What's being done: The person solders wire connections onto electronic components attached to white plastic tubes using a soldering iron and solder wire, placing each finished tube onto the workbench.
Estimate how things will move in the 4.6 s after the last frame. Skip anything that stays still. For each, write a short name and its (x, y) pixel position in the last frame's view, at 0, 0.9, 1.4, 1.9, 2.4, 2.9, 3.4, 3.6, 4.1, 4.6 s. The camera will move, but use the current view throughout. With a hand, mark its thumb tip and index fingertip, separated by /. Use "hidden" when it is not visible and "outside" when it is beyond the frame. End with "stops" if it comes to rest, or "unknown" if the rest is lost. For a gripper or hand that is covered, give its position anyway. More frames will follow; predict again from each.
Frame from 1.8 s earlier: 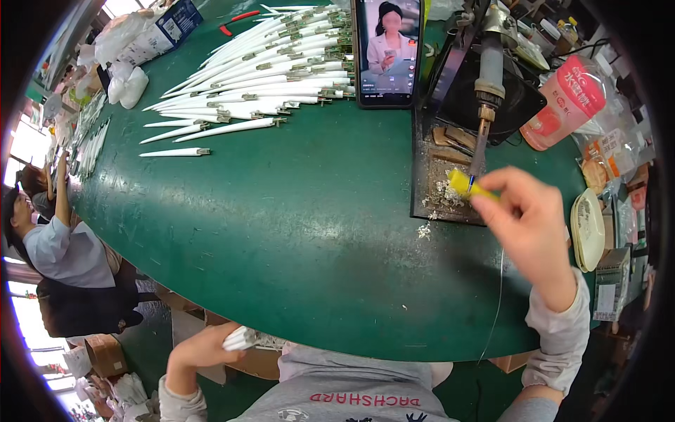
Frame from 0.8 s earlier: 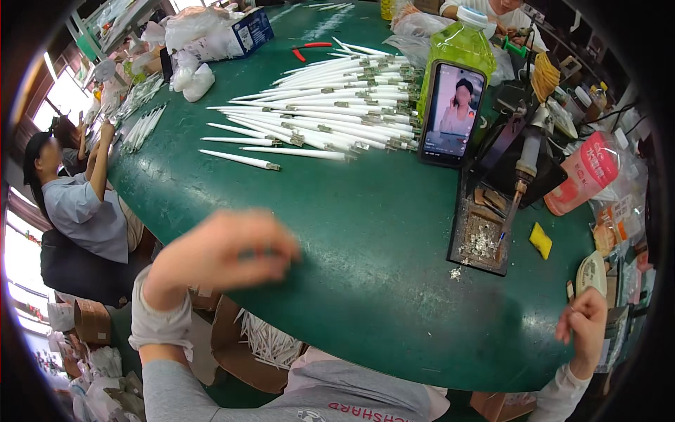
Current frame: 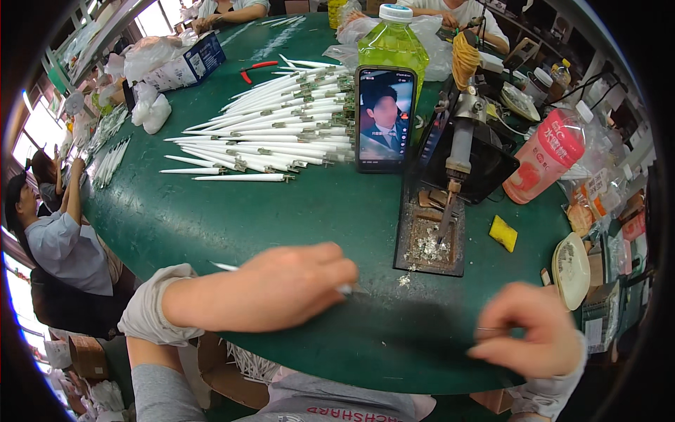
thin solder wire: hidden (436, 344) (433, 343) (435, 341) (439, 333) (451, 327) (449, 321) (450, 321) (451, 317) (457, 324)
white plastic tube with circuit board: (285, 279) (387, 295) (392, 296) (393, 295) (392, 290) (397, 270) (401, 264) (403, 262) (404, 261) (403, 271)
left hand: (341, 295)/(349, 280) (417, 311)/(416, 299) (421, 307)/(419, 295) (423, 308)/(420, 296) (422, 304)/(418, 299) (424, 281)/(420, 276) (428, 272)/(425, 266) (431, 271)/(429, 265) (431, 271)/(429, 265) (426, 280)/(423, 271)
right hand: (493, 347)/(503, 337) (445, 310)/(446, 294) (442, 307)/(441, 293) (439, 306)/(441, 296) (461, 278)/(459, 271) (461, 275)/(469, 275) (457, 272)/(467, 266) (460, 269)/(469, 263) (461, 270)/(470, 264) (454, 279)/(461, 262)

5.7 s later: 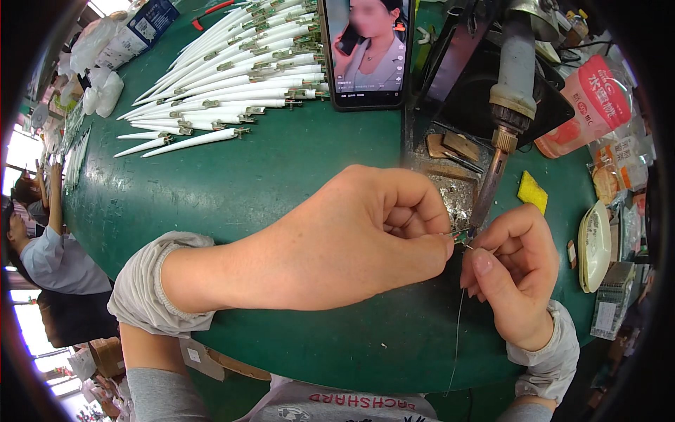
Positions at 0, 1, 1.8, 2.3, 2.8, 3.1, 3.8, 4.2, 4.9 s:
thin solder wire: (458, 322) hidden hidden hidden (466, 362) (462, 352) (452, 330) (444, 342) (458, 336)
white plastic tube with circuit board: (451, 236) (450, 250) (399, 242) (384, 269) (372, 290) (321, 333) (293, 324) stops
white plastic tube with circuit board: (193, 141) (193, 141) (193, 141) (193, 141) (193, 141) (193, 141) (284, 237) (375, 285) (381, 259)
left hand: (438, 254)/(433, 247) (427, 269)/(427, 261) (435, 255)/(436, 247) unknown
right hand: (475, 260)/(489, 242) (451, 360)/(464, 350) (448, 407)/outside (408, 353)/(421, 344) (447, 290)/(450, 277) (427, 300)/(434, 291) (448, 286)/(455, 268) (448, 297)/(449, 274) (472, 266)/(481, 260)

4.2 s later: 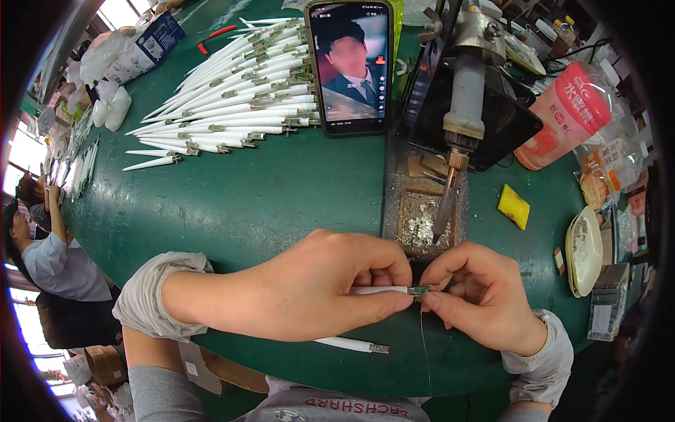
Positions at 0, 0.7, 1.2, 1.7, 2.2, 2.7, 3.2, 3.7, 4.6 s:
thin solder wire: (424, 343) (435, 337) (429, 327) (432, 323) (428, 323) (446, 325) (437, 333) (432, 337) (424, 344)
white plastic tube with circuit board: (356, 290) (362, 266) (366, 259) (366, 256) (377, 250) (363, 280) (299, 298) stops
left hand: (396, 305)/(396, 288) (403, 275)/(401, 269) (410, 263)/(408, 260) (405, 256)/(403, 256) (414, 254)/(409, 251) (394, 283)/(392, 274) (349, 286)/(353, 272) (233, 161)/(238, 151) (228, 184)/(234, 177)
right hand: (426, 301)/(427, 281) (445, 272)/(455, 267) (450, 263)/(460, 254) (451, 264)/(462, 252) (451, 257)/(462, 245) (453, 251)/(459, 248) (434, 265)/(442, 264) (425, 272)/(433, 268) (407, 289)/(419, 283)

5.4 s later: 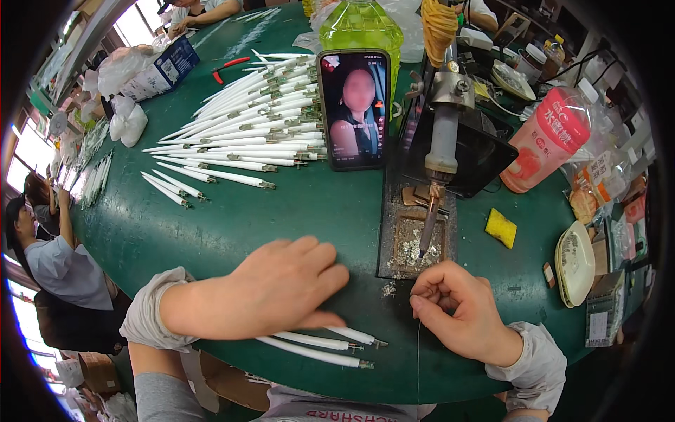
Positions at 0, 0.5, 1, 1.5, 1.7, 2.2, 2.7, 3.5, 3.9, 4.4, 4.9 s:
thin solder wire: (418, 348) (415, 351) (410, 354) (409, 366) (407, 363) (420, 351) (419, 346) (426, 343) (420, 337) (421, 332) (420, 330)
white plastic tube with circuit board: (340, 330) (337, 326) (352, 321) stops
white plastic tube with circuit board: (301, 338) (341, 346) (310, 342) (349, 347) (351, 339) (357, 309) (356, 306) (362, 296) (363, 287) (368, 275) (371, 274)
left hand: (332, 312)/(328, 278) (305, 360)/(315, 340) (328, 359)/(331, 348) (341, 357)/(342, 339) (344, 353)/(350, 332) (385, 320)/(384, 311) (389, 317)/(388, 313) (395, 303)/(391, 299) (396, 293)/(392, 289) (401, 277)/(397, 276) (404, 276)/(400, 274)
right hand: (412, 304)/(419, 291) (413, 303)/(417, 296) (406, 317)/(410, 310) (399, 339)/(402, 327) (399, 341)/(399, 329) (416, 315)/(422, 306) (414, 314)/(423, 303) (420, 299)/(431, 283) (442, 284)/(447, 268) (436, 282)/(448, 275) (438, 277)/(448, 269)

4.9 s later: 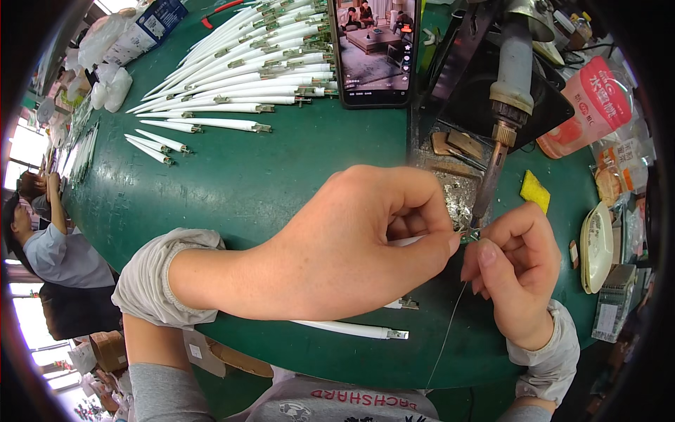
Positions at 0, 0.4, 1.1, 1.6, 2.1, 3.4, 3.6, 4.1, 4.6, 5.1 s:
thin solder wire: (452, 316) (463, 321) (457, 352) (454, 355) (462, 327) (447, 314) (446, 314) (445, 314) (445, 319) (443, 329)
white plastic tube with circuit board: (397, 243) (391, 253) (430, 282) (394, 280) (435, 257) (440, 232) (451, 229) (442, 226) (388, 253) (377, 267)
left hand: (439, 248)/(434, 245) (429, 260)/(424, 255) (426, 295)/(424, 286) (419, 295)/(421, 279) (429, 275)/(426, 267) (434, 248)/(427, 243) (440, 243)/(434, 239) (433, 236)/(425, 241) (426, 265)/(422, 257) (414, 280)/(409, 267)
right hand: (478, 251)/(490, 241) (466, 257)/(476, 228) (450, 291)/(455, 279) (445, 297)/(451, 283) (472, 279)/(483, 256) (475, 247)/(485, 234) (472, 249)/(482, 233) (476, 248)/(484, 232) (462, 254)/(466, 227) (447, 273)/(453, 256)

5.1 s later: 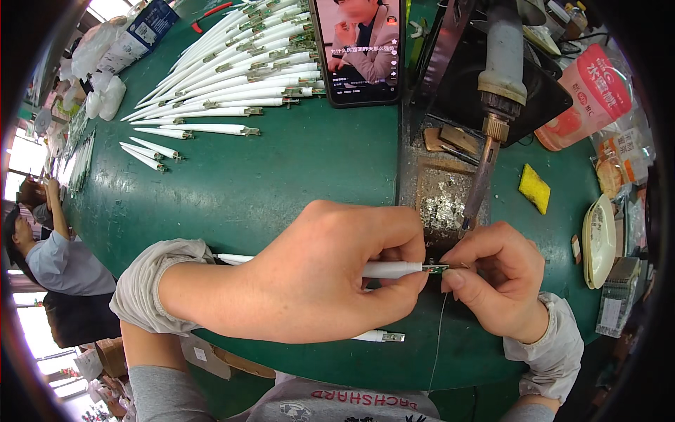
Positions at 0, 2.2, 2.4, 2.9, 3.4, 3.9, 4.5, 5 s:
thin solder wire: (439, 332) (427, 338) (421, 348) (415, 336) (414, 334) (417, 335) (421, 344) (434, 339)
white plastic tube with circuit board: (369, 270) (335, 259) (329, 263) (317, 254) (318, 256) (321, 257) (348, 276) (359, 275)
left hand: (407, 282)/(402, 269) (383, 283)/(395, 265) (381, 288)/(387, 267) (372, 281)/(379, 265) (370, 281)/(376, 265) (385, 289)/(380, 268) (391, 292)/(393, 272) (402, 290)/(405, 272)
right hand: (442, 275)/(448, 257) (427, 287)/(430, 273) (414, 293)/(419, 279) (404, 290)/(407, 276) (403, 291)/(409, 276) (405, 293)/(409, 281) (420, 286)/(423, 266) (436, 284)/(437, 263)

